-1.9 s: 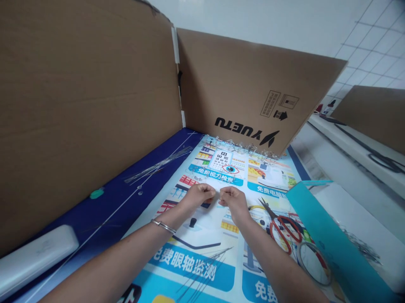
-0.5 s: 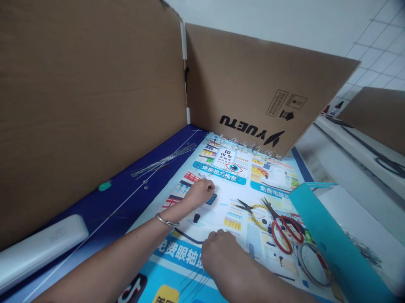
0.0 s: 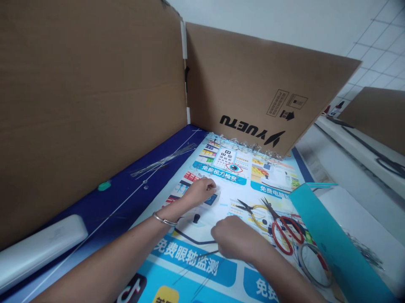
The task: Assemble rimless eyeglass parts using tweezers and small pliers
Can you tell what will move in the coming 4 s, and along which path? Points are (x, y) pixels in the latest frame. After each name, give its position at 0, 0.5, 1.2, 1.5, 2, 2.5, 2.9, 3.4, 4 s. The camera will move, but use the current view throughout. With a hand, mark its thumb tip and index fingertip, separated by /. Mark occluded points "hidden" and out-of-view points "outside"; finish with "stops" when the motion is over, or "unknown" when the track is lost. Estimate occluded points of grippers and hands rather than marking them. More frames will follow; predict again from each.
small looped silver wire assembly: (218, 190) (225, 201) (225, 197) (225, 196) (223, 194) (222, 192) (221, 193) (222, 193) (217, 190)
thin silver wire strand: (208, 254) (227, 203) (226, 198) hidden hidden hidden hidden hidden hidden
left hand: (215, 190)/(216, 189) (223, 200)/(222, 207) (220, 198)/(220, 199) (220, 198)/(220, 199) (215, 194)/(218, 195) (220, 190)/(220, 191) (221, 189)/(222, 189) (222, 189)/(222, 189) (215, 187)/(217, 188)
right hand: (224, 243)/(223, 244) (238, 211)/(234, 210) (230, 199)/(231, 201) (232, 199)/(230, 201) (229, 194)/(224, 195) (225, 191)/(225, 191) (225, 191)/(225, 190) (226, 190)/(225, 190) (223, 206)/(222, 203)

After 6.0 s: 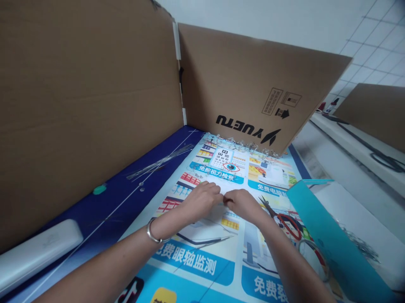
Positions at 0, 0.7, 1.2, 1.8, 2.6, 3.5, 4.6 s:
small looped silver wire assembly: (223, 199) (223, 194) (223, 193) (223, 195) (220, 195) (218, 193) (216, 193)
left hand: (218, 201)/(218, 203) (217, 193)/(219, 194) (216, 191)/(220, 191) (217, 195)/(217, 195) (211, 194)/(213, 195) (217, 190)/(217, 190) (212, 190)/(215, 190)
right hand: (230, 203)/(227, 206) (229, 194)/(227, 196) (230, 193)/(230, 197) (234, 195)/(231, 198) (227, 193)/(223, 196) (221, 191)/(222, 191) (226, 207)/(226, 208)

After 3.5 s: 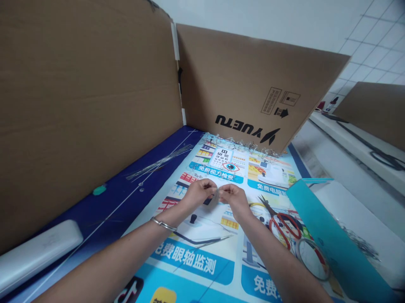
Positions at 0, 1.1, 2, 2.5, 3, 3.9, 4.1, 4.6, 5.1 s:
small looped silver wire assembly: (217, 193) (216, 192) (219, 195) (226, 199) (226, 199) (224, 199) (223, 197) stops
thin silver wire strand: hidden hidden (211, 230) (228, 201) (226, 199) hidden hidden hidden hidden
left hand: (216, 189)/(216, 189) (212, 189)/(214, 190) (214, 191)/(218, 193) (222, 200)/(225, 201) (217, 199)/(217, 202) (217, 200)/(215, 202) (218, 197)/(216, 199) (214, 193)/(214, 193) (217, 196)/(215, 199)
right hand: (220, 191)/(221, 190) (225, 206)/(225, 207) (226, 230)/(225, 232) (238, 204)/(238, 207) (235, 201)/(238, 206) (233, 201)/(234, 204) (230, 197)/(231, 200) (233, 195)/(232, 198) (232, 197)/(228, 199)

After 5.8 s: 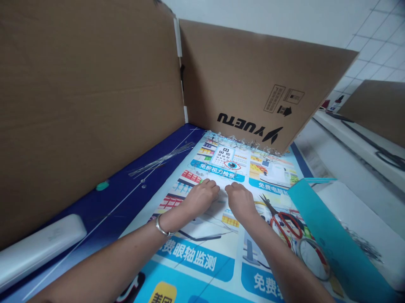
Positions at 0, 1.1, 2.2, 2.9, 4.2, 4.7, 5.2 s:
small looped silver wire assembly: (222, 192) (221, 189) (221, 187) (219, 193) (219, 200) (220, 203) (223, 197)
thin silver wire strand: hidden hidden hidden hidden (224, 207) (220, 204) (223, 198)
left hand: (214, 193)/(215, 195) (219, 186)/(219, 186) (217, 187)/(218, 186) (214, 190)/(218, 189) (207, 214)/(205, 216) (212, 205)/(215, 208) (216, 198)/(218, 200)
right hand: (232, 193)/(228, 194) (225, 186)/(225, 186) (228, 190)/(227, 187) (229, 228)/(226, 232) (231, 205)/(232, 209) (229, 206)/(225, 209) (229, 198)/(229, 200)

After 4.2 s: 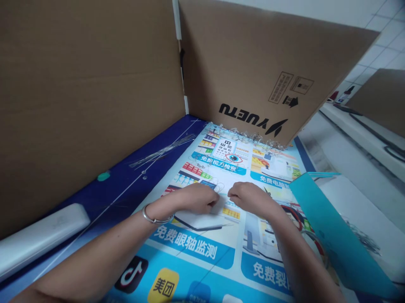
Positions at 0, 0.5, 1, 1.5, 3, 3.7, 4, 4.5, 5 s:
small looped silver wire assembly: (221, 193) (221, 196) (225, 189) (224, 189) (222, 184) (219, 184) (216, 179) (219, 184) (223, 194)
thin silver wire strand: (225, 199) (221, 196) (225, 190) hidden hidden hidden hidden hidden hidden
thin silver wire strand: hidden hidden hidden hidden hidden hidden hidden (216, 218) (225, 202)
left hand: (208, 206)/(207, 208) (213, 198)/(217, 200) (218, 191)/(220, 192) (217, 190)/(218, 192) (221, 180)/(220, 181) (216, 179)/(219, 181) (212, 173)/(214, 175) (216, 180)/(218, 181) (217, 203)/(222, 208)
right hand: (233, 198)/(234, 201) (230, 199)/(227, 201) (231, 191)/(230, 193) (232, 189)/(229, 190) (226, 180)/(225, 181) (236, 210)/(236, 211) (227, 228)/(224, 232) (231, 220)/(229, 222) (238, 209)/(235, 208)

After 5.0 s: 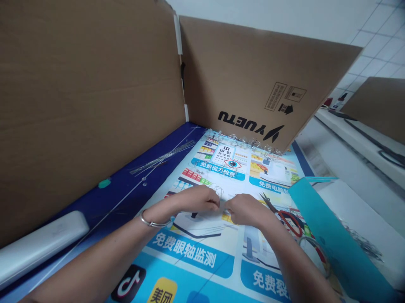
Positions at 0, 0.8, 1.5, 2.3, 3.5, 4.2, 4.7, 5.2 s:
small looped silver wire assembly: (221, 199) (221, 204) (221, 210) (223, 197) (222, 194) (221, 193) (218, 192) (220, 190)
thin silver wire strand: (223, 208) (222, 210) (221, 217) (224, 199) hidden hidden hidden hidden
left hand: (215, 209)/(220, 213) (213, 213)/(214, 216) (212, 222)/(216, 224) (211, 198)/(214, 201) (217, 196)/(216, 198) (214, 194)/(215, 195) (213, 186)/(217, 188) (218, 186)/(218, 186)
right hand: (236, 214)/(234, 214) (237, 213)/(234, 217) (231, 219)/(229, 224) (231, 203)/(232, 206) (227, 195)/(225, 197) (227, 194)/(224, 195) (224, 192)/(222, 191) (223, 189)/(223, 188)

